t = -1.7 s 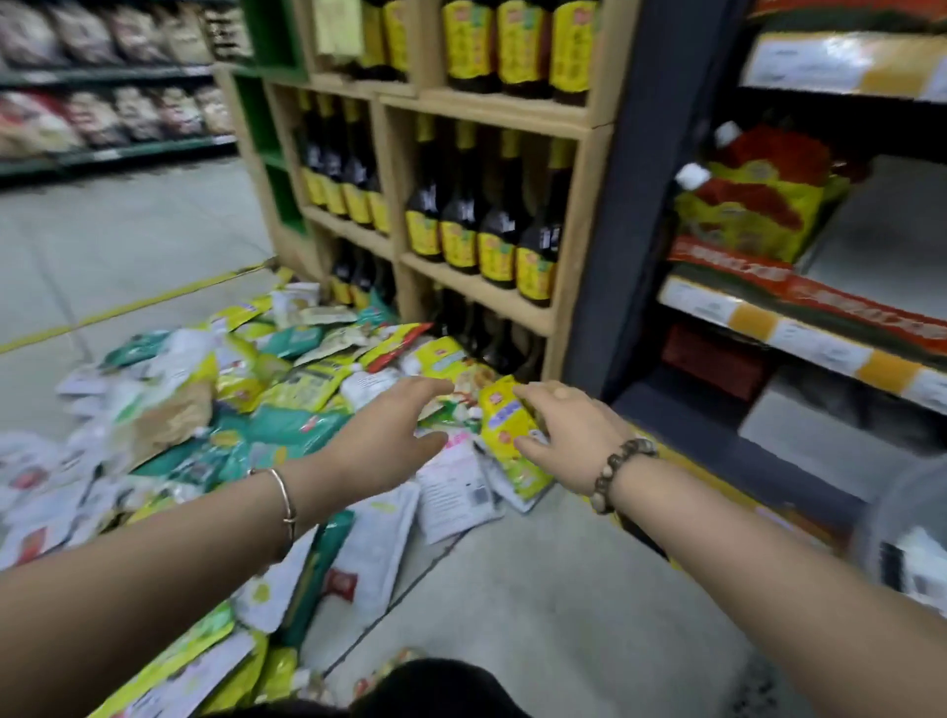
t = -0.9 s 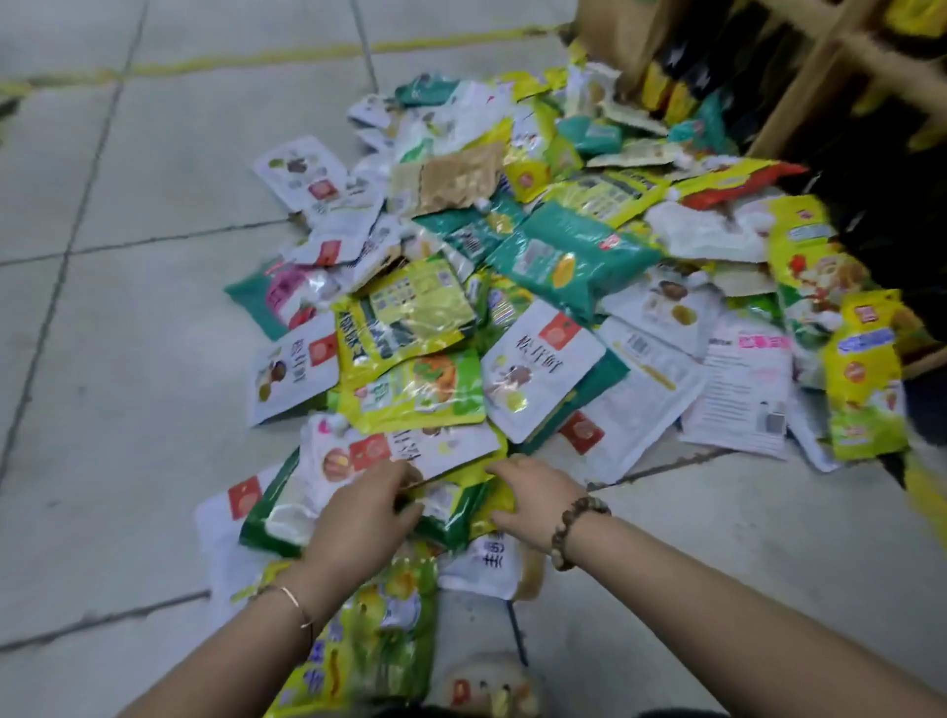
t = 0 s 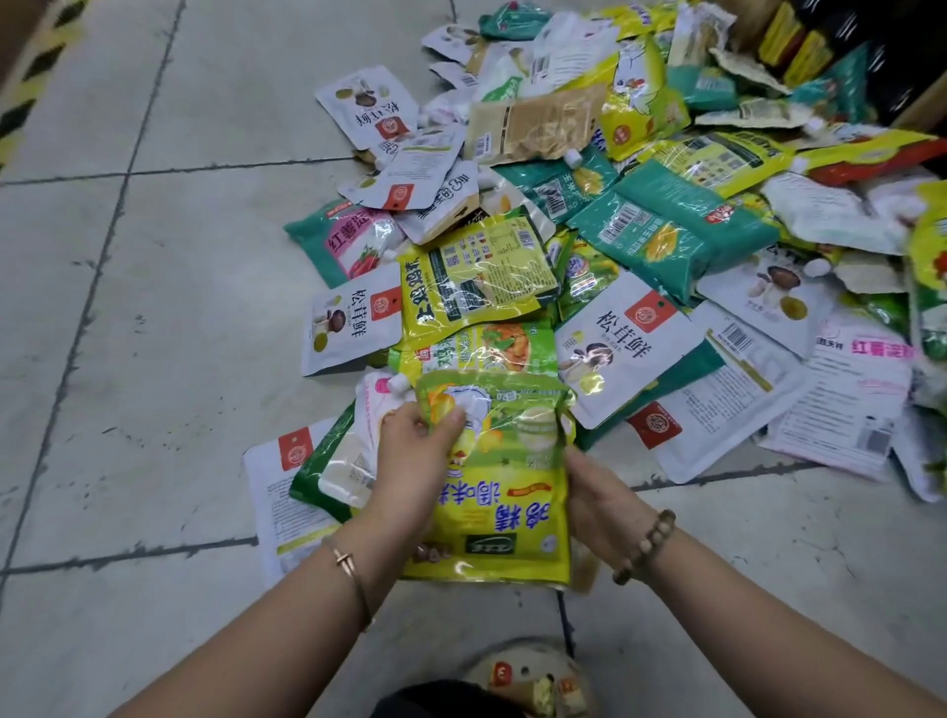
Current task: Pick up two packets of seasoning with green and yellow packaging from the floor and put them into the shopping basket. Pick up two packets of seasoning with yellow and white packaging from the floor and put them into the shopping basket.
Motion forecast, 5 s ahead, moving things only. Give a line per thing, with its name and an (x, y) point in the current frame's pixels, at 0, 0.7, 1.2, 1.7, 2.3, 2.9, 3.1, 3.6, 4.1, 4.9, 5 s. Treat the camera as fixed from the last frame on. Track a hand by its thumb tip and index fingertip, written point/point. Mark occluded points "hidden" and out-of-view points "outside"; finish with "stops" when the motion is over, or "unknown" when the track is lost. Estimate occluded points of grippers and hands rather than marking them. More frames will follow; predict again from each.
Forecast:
yellow and green chicken bouillon bag: (493, 478) (634, 493) (644, 480) (646, 480) outside hidden hidden hidden hidden hidden hidden
green and yellow spouted seasoning pouch: (481, 352) (476, 363) (503, 411) (518, 399) (764, 373) hidden hidden hidden hidden hidden hidden
left hand: (461, 406)/(459, 417) (534, 391)/(515, 327) (482, 472)/(516, 422) (522, 401)/(505, 390) (769, 382)/(808, 353) unknown
right hand: (543, 436)/(512, 451) (633, 478)/(635, 478) (645, 460)/(649, 464) (647, 463)/(654, 462) outside unknown

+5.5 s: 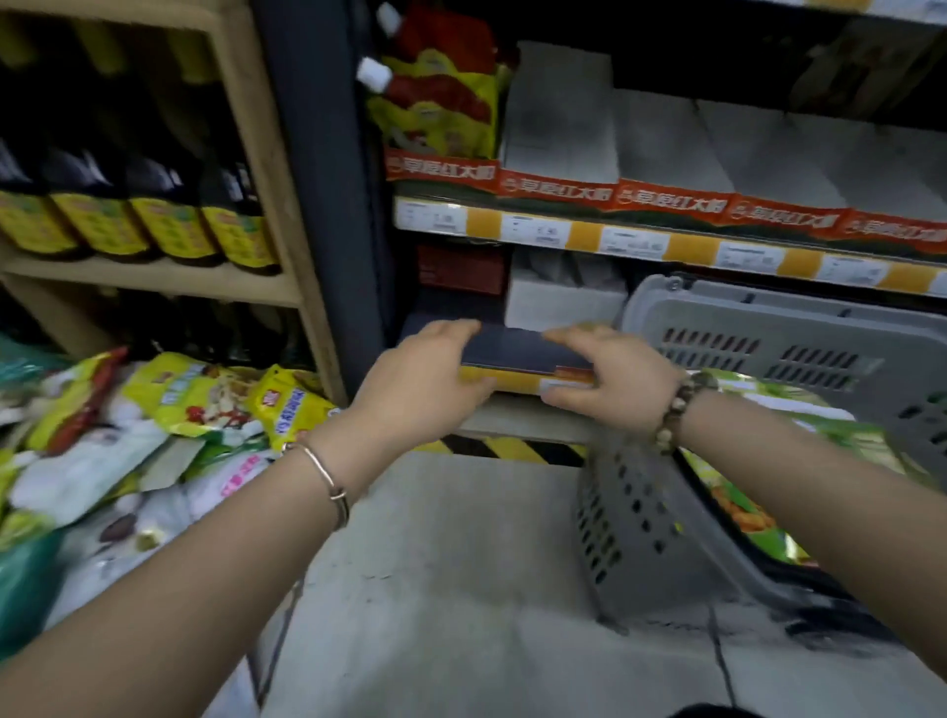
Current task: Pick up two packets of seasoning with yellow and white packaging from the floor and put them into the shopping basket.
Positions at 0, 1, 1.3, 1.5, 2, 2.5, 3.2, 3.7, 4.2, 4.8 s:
yellow spouted pouch with cartoon chicken: (291, 410) (311, 426) (318, 439) (319, 446) (264, 506) (187, 553) (184, 573) (284, 470) (358, 386) (425, 318)
white starch packet with pink lettering: (229, 481) (229, 481) (229, 481) (229, 481) (252, 492) (277, 504) (278, 518) (370, 439) (455, 358) (589, 265)
left hand: (482, 376)/(468, 317) (278, 472)/(268, 451) (284, 489)/(279, 480) (290, 495)/(283, 488) (262, 524)/(270, 517) (195, 568)/(190, 561) (187, 589)/(182, 579) (288, 497)/(279, 483) (367, 414)/(356, 403) (428, 356)/(387, 314)
right hand: (522, 388)/(521, 324) (327, 434)/(342, 414) (320, 442)/(331, 431) (324, 455)/(329, 447) (275, 504)/(274, 500) (260, 488)/(297, 468) (271, 498)/(286, 505) (398, 413)/(397, 425) (496, 307)/(511, 330) (635, 233)/(623, 231)

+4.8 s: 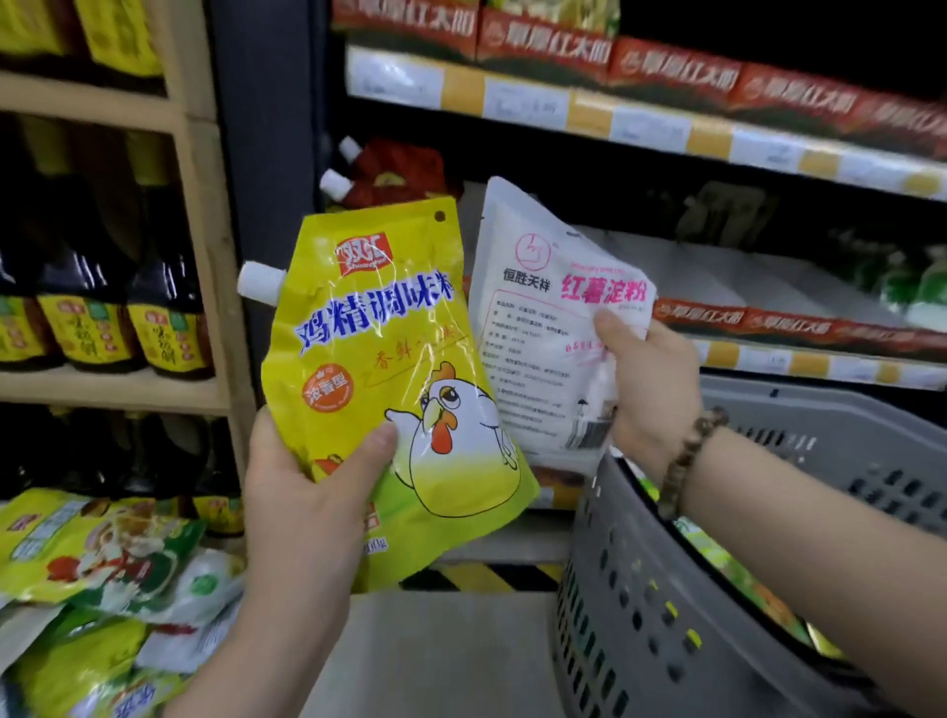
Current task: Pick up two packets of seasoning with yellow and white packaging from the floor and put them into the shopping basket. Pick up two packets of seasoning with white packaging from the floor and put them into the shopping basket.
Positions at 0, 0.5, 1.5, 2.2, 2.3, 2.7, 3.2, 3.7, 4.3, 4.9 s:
yellow spouted pouch with cartoon chicken: (389, 385) (559, 293) (761, 490) (750, 503) stops
white starch packet with pink lettering: (559, 326) (767, 236) (896, 486) (864, 500) (863, 498) (926, 529) hidden hidden hidden hidden
left hand: (394, 426)/(343, 384) (599, 328)/(568, 298) (776, 473)/(757, 467) (855, 512)/(794, 472) (863, 511)/(788, 469) (849, 487)/(785, 457) (507, 422)/(485, 361) outside outside outside
right hand: (591, 308)/(580, 305) (786, 194)/(782, 196) (870, 456)/(903, 470) (834, 516)/(818, 473) (832, 511)/(821, 472) (823, 463)/(811, 420) (556, 407)/(540, 333) outside/(51, 679) outside outside

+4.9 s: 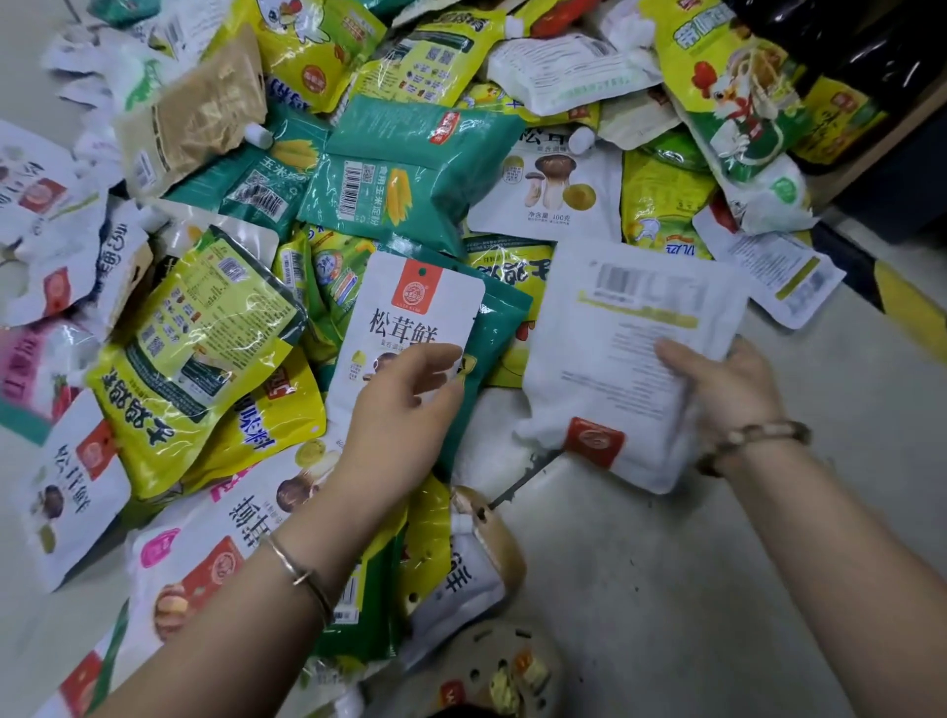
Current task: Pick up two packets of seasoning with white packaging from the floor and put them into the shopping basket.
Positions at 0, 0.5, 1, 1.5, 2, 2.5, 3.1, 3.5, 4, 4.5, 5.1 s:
large white pouch with barcode and red label: (629, 363) (509, 380) (291, 345) (289, 354) (557, 291) outside hidden hidden hidden hidden hidden
small white mushroom seasoning packet: (402, 348) (402, 348) (425, 341) (469, 323) (834, 335) outside hidden hidden outside hidden outside
left hand: (453, 376)/(464, 348) (474, 400)/(480, 380) (273, 358)/(266, 342) (277, 363)/(272, 350) (539, 302)/(539, 283) outside unknown
right hand: (651, 345)/(657, 323) (535, 348)/(534, 322) (452, 341)/(461, 367) (483, 338)/(495, 326) (847, 340)/(874, 303) unknown

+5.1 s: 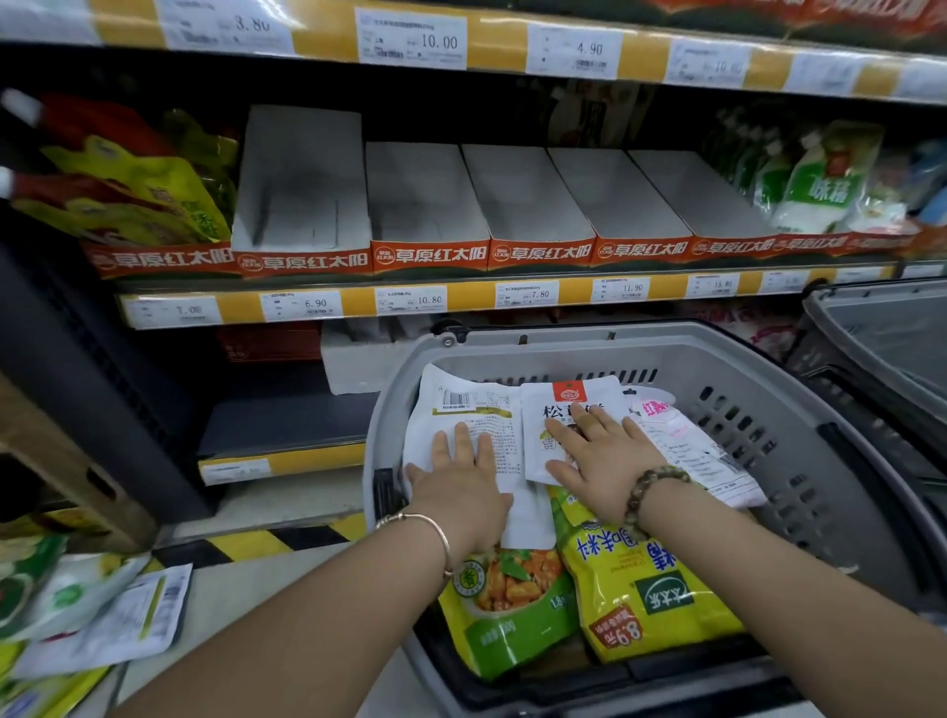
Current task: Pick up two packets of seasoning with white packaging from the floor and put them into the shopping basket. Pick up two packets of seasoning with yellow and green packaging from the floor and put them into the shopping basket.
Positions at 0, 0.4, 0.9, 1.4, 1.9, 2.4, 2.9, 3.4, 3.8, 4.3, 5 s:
small white mushroom seasoning packet: (577, 426) (593, 411) (593, 411) hidden hidden hidden hidden hidden hidden hidden hidden
left hand: (501, 482)/(483, 421) (421, 433)/(415, 377) outside outside outside outside outside outside outside outside outside
right hand: (547, 456)/(547, 401) (456, 440)/(463, 365) (64, 578)/(72, 487) outside outside outside outside outside outside outside (98, 598)/(89, 607)

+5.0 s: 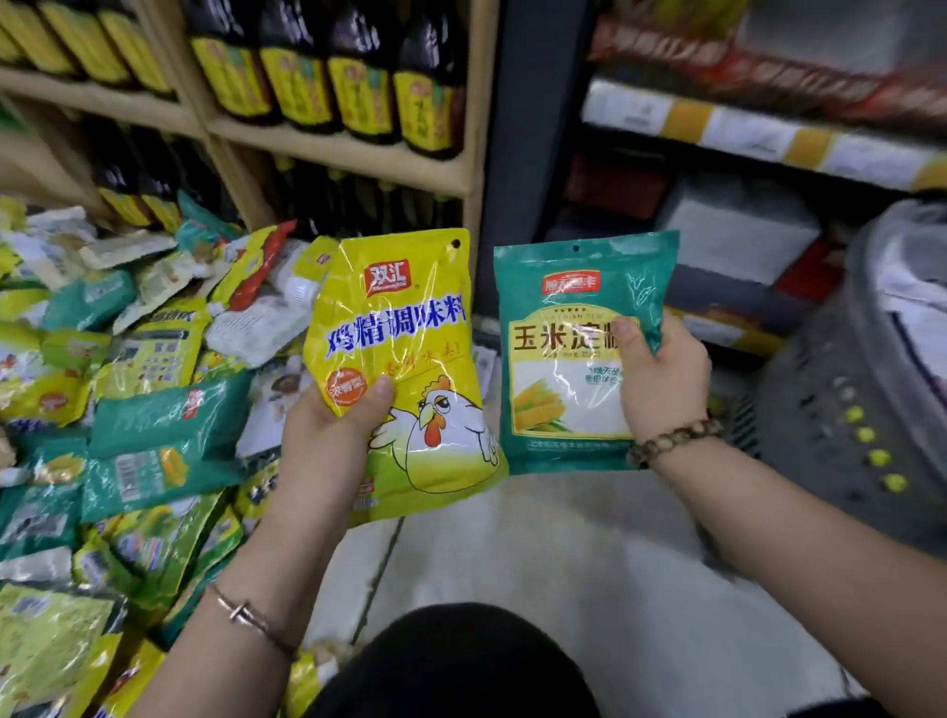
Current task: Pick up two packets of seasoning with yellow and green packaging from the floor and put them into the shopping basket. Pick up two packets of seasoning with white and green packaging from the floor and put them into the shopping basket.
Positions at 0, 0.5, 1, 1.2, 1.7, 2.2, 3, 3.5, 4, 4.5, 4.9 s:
yellow spouted pouch with cartoon chicken: (402, 373) (717, 252) outside outside outside outside outside outside outside hidden hidden
teal green corn starch packet: (580, 352) outside outside outside outside outside outside outside outside hidden hidden
left hand: (391, 376)/(393, 365) (691, 248)/(686, 213) outside outside outside outside outside outside (730, 269)/(726, 217) (301, 430)/(290, 387) (217, 502)/(191, 470)
right hand: (628, 312)/(624, 315) outside outside outside outside outside outside outside (794, 252)/(791, 191) (404, 386)/(400, 347) (319, 470)/(315, 442)

